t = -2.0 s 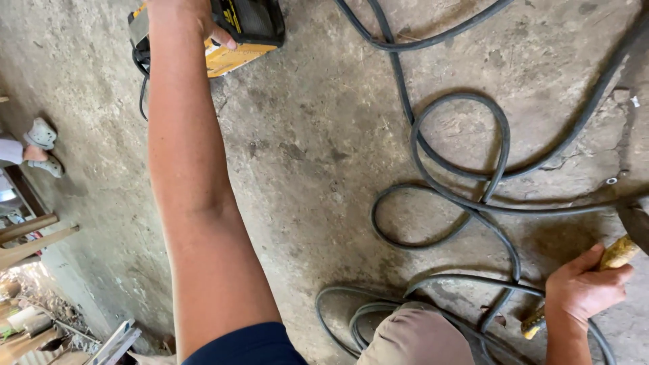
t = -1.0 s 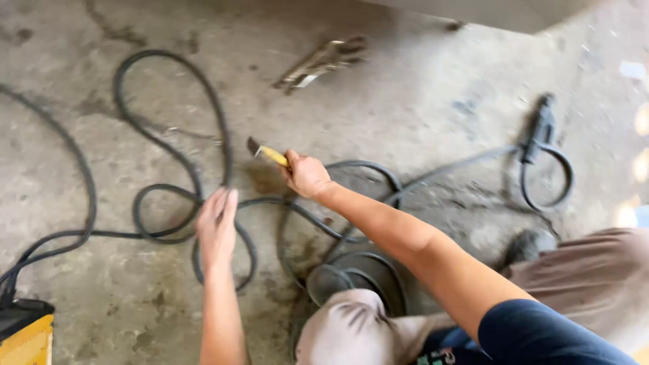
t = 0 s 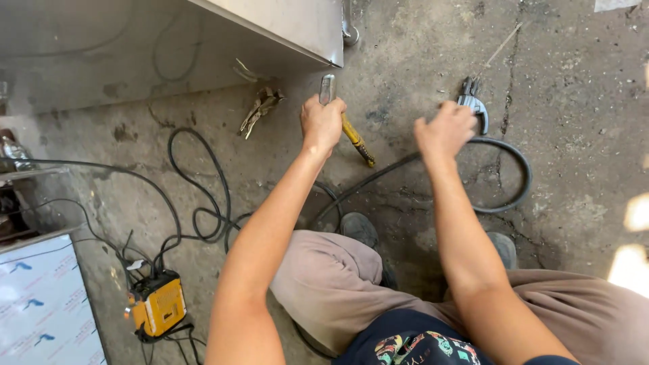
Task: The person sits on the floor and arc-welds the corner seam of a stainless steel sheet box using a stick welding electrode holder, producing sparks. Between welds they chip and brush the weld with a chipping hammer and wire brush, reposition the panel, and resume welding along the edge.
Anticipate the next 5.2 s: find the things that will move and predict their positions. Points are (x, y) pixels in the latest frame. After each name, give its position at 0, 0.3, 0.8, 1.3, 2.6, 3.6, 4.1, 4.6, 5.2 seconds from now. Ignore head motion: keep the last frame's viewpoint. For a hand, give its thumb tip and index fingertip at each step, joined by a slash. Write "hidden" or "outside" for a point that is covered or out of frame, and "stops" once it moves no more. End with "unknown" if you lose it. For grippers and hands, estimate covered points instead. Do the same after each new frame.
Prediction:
yellow-handled hammer: (346, 126) (344, 126) (342, 122) (346, 109) (349, 105) (350, 107) (377, 126) (394, 139) (415, 157)
welding electrode holder with rod and cable: (469, 106) (464, 114) (416, 114) (397, 159) (393, 156) (391, 159) (419, 156) (433, 165) (469, 181)
left hand: (339, 103)/(335, 108) (336, 98)/(333, 106) (333, 88)/(326, 98) (338, 87)/(334, 90) (343, 87)/(340, 91) (344, 89)/(342, 93) (375, 95)/(370, 103) unknown
right hand: (419, 124)/(441, 110) (449, 137)/(468, 127) (406, 133)/(418, 128) (373, 168)/(384, 178) (371, 167)/(379, 170) (369, 170)/(379, 178) (402, 156)/(406, 164) (453, 138)/(454, 145) (442, 174)/(444, 184)

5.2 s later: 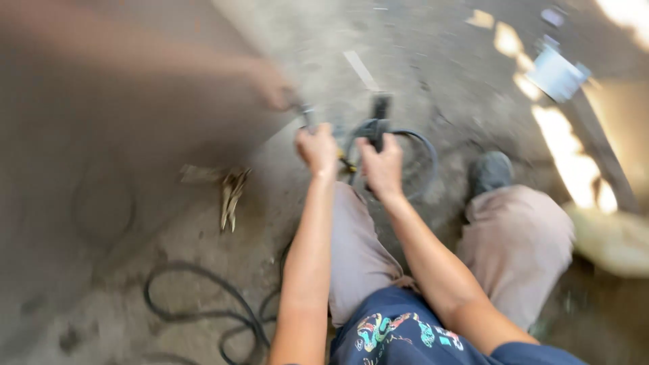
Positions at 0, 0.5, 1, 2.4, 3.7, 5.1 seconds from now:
yellow-handled hammer: (339, 154) (329, 139) (341, 142) (329, 173) (305, 142) (313, 138)
welding electrode holder with rod and cable: (377, 127) (378, 131) (392, 138) (379, 145) (362, 152) (367, 172)
left hand: (324, 125)/(319, 131) (322, 117)/(319, 121) (328, 108)/(322, 113) (323, 160)/(308, 166) (288, 121)/(287, 133) (296, 125)/(290, 130)
right hand: (361, 138)/(367, 144) (364, 145)/(372, 141) (370, 147)/(375, 150) (363, 160)/(371, 161) (358, 170)/(359, 165) (355, 176)/(365, 177)

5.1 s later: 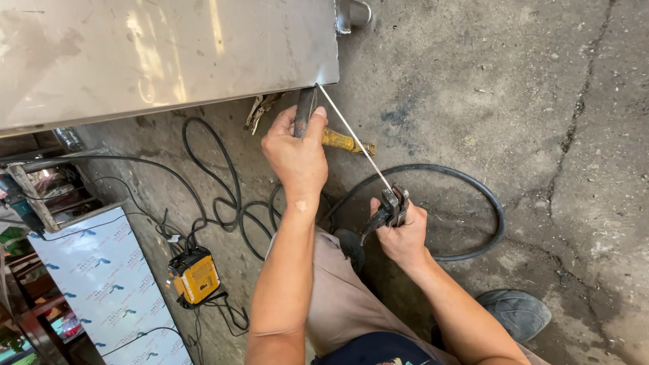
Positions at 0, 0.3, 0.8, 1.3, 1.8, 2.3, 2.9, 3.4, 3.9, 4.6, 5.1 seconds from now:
welding electrode holder with rod and cable: (393, 208) (392, 210) (392, 211) (392, 211) (390, 212) (393, 213) (393, 211) (394, 213) (395, 211) (399, 211) (420, 185)
right hand: (373, 202)/(384, 212) (372, 202)/(385, 215) (372, 203)/(385, 216) (371, 203)/(385, 216) (370, 204)/(382, 217) (373, 203)/(381, 220) (371, 204)/(380, 218) (371, 205)/(381, 218) (372, 202)/(381, 215) (374, 203)/(382, 216) (397, 183)/(407, 192)

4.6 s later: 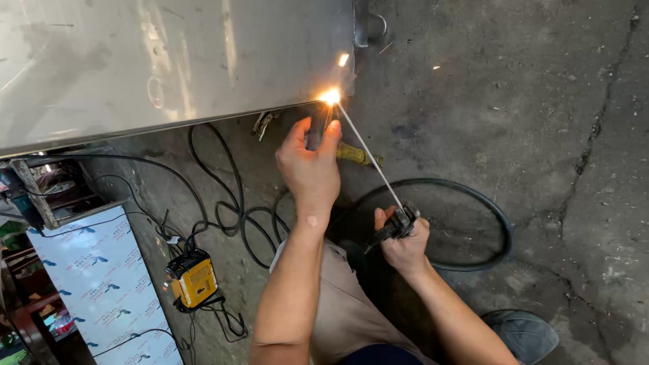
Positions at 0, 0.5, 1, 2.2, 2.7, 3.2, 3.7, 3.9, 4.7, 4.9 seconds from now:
yellow-handled hammer: (344, 151) (342, 153) (343, 154) (344, 156) (343, 158) (340, 157) (335, 164) (311, 134) (340, 164) (401, 136)
welding electrode holder with rod and cable: (401, 222) (422, 198) (409, 217) (399, 220) (402, 221) (445, 168) (482, 91) (468, 108) (455, 165) (455, 165)
left hand: (327, 129)/(328, 126) (333, 125)/(323, 124) (332, 126)/(323, 123) (332, 130)/(327, 124) (334, 129)/(323, 127) (330, 130)/(320, 126) (322, 131)/(313, 127) (321, 136)/(315, 135) (280, 153)/(291, 150) (233, 166)/(242, 156)
right hand: (376, 213)/(383, 226) (399, 194)/(409, 203) (391, 202)/(401, 220) (379, 209)/(388, 222) (381, 208)/(391, 223) (422, 177)/(437, 170) (458, 114)/(496, 94) (433, 136)/(458, 112) (341, 137)/(351, 129) (383, 116)/(391, 125)

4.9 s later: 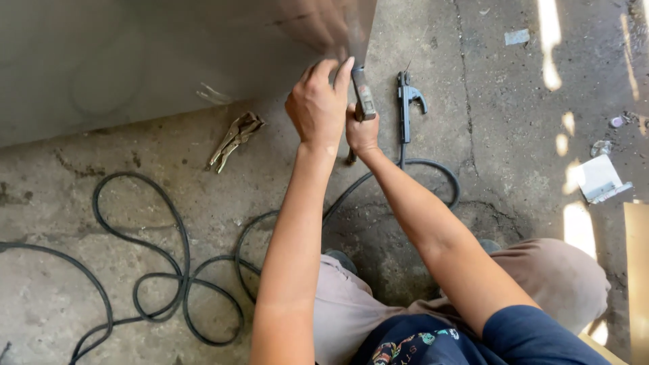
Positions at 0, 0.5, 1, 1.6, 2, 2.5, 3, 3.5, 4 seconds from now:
yellow-handled hammer: (362, 120) (364, 121) (366, 122) (443, 106) (413, 93) (407, 86) (407, 94) (410, 93) (429, 86)
left hand: (349, 63)/(335, 70) (353, 58)/(331, 68) (355, 55)/(331, 66) (365, 54)/(339, 61) (362, 51)/(337, 58) (359, 45)/(337, 51) stops
right hand: (350, 107)/(352, 116) (351, 108)/(354, 111) (354, 114)/(355, 122) (395, 129)/(408, 117) (402, 108)/(409, 88) (394, 102)/(404, 87) (394, 107)/(400, 93) stops

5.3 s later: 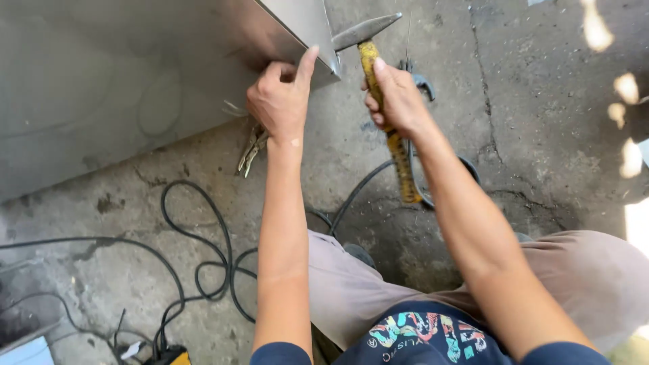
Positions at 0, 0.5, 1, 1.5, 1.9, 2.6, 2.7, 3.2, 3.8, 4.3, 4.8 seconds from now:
yellow-handled hammer: (381, 96) (359, 113) (362, 112) (363, 123) (362, 124) (387, 122) (403, 111) (411, 84) (406, 88) (370, 119) (334, 166)
left hand: (313, 53)/(295, 78) (313, 41)/(303, 66) (314, 40)/(302, 66) (311, 40)/(299, 65) (311, 38)/(299, 63) (310, 39)/(299, 67) (312, 39)/(300, 68) (308, 43)/(296, 76) (312, 55)/(298, 75) (270, 68)/(265, 80) (269, 59)/(264, 80)
right hand: (377, 65)/(366, 94) (364, 84)/(348, 109) (364, 86)/(351, 112) (368, 92)/(353, 117) (367, 95)/(353, 120) (365, 127)/(368, 117) (365, 128)/(371, 113) (372, 116)/(379, 94) (371, 117)/(381, 96) (335, 149)/(343, 133) (339, 149)/(337, 146)

